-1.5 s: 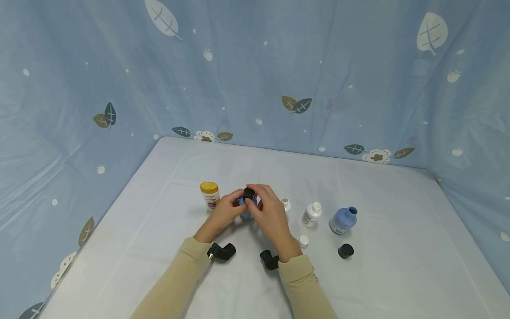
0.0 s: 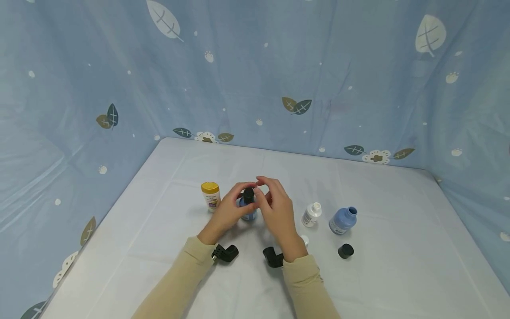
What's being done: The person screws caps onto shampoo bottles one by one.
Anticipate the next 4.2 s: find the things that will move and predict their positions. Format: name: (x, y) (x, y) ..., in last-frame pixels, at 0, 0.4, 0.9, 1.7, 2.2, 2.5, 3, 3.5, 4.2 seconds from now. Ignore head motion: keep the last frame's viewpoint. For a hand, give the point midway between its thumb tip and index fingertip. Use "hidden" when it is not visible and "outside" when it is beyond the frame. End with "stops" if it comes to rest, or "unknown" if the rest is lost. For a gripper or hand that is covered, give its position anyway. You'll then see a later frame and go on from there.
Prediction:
small white bottle cap: hidden hidden (284, 239) (284, 239) (284, 239) (284, 239) (284, 239) (284, 237) (286, 229)
left hand: (255, 195) (251, 185) (261, 185) (292, 184) (296, 189) (295, 195) (291, 199) (293, 203) (292, 204)
right hand: (254, 185) (266, 180) (287, 184) (290, 217) (288, 228) (286, 232) (282, 238) (282, 239) (285, 228)

